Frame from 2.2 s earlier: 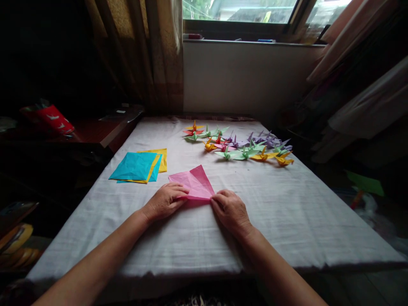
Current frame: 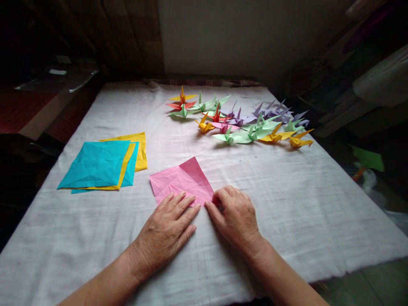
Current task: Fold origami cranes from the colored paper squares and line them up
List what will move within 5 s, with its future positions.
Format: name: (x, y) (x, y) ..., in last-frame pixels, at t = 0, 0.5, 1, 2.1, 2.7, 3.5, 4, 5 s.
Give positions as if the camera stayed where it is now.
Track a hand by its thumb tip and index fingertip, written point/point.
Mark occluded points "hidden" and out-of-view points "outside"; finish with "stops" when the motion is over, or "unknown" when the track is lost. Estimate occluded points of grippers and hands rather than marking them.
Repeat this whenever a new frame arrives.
left hand: (192, 225)/(200, 206) (168, 227)/(177, 207) (159, 211)/(162, 196) (172, 200)/(180, 186) (179, 195)/(183, 173) (160, 219)/(167, 217) (167, 217)/(166, 216) (166, 207)/(157, 212)
right hand: (207, 200)/(214, 205) (212, 201)/(216, 205) (212, 200)/(213, 201) (203, 180)/(195, 182) (198, 195)/(193, 195) (195, 210)/(191, 205) (202, 196)/(203, 199) (196, 189)/(202, 191)

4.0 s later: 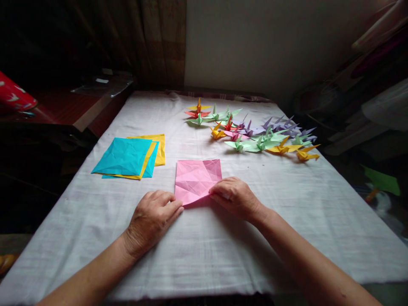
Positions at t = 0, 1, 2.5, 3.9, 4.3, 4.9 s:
pink paper square: (196, 180) (197, 181) (195, 180) (198, 181) (196, 181) (186, 154)
left hand: (181, 206)/(179, 206) (180, 199)/(172, 203) (176, 200)/(176, 201) (168, 205)/(178, 207) (174, 171)/(179, 163) (174, 146)/(172, 138)
right hand: (212, 193)/(213, 196) (207, 186)/(212, 189) (210, 185)/(210, 187) (220, 190)/(223, 184) (220, 189)/(223, 185) (226, 188)/(221, 177)

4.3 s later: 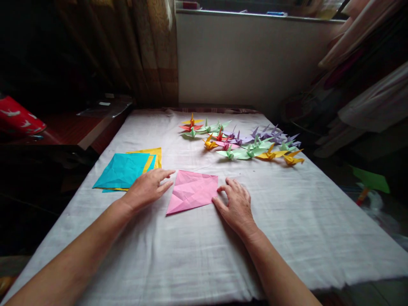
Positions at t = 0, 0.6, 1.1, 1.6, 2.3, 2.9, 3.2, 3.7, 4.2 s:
pink paper square: (192, 190) (181, 165) (184, 177) (184, 179) stops
left hand: (170, 182)/(175, 174) (170, 159)/(168, 151) (173, 194)/(174, 187) (172, 196)/(179, 192) (180, 195)/(182, 197) (177, 190)/(175, 177) (177, 189)/(179, 183) (194, 214)/(197, 199) (194, 213)/(198, 199)
right hand: (215, 197)/(218, 193) (219, 195)/(213, 185) (206, 190)/(197, 186) (202, 198)/(199, 186) (207, 196)/(204, 196) (206, 194)/(207, 197) (206, 193)/(208, 197) (206, 193)/(208, 197) (210, 193)/(208, 193)

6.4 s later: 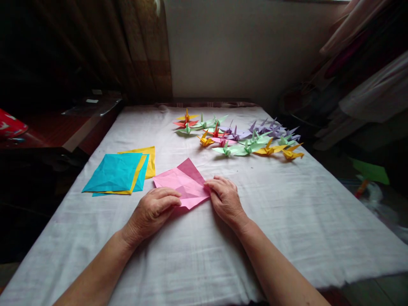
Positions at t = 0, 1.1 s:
left hand: (174, 204)/(180, 205) (178, 213)/(188, 206)
right hand: (213, 192)/(202, 187) (199, 202)/(194, 203)

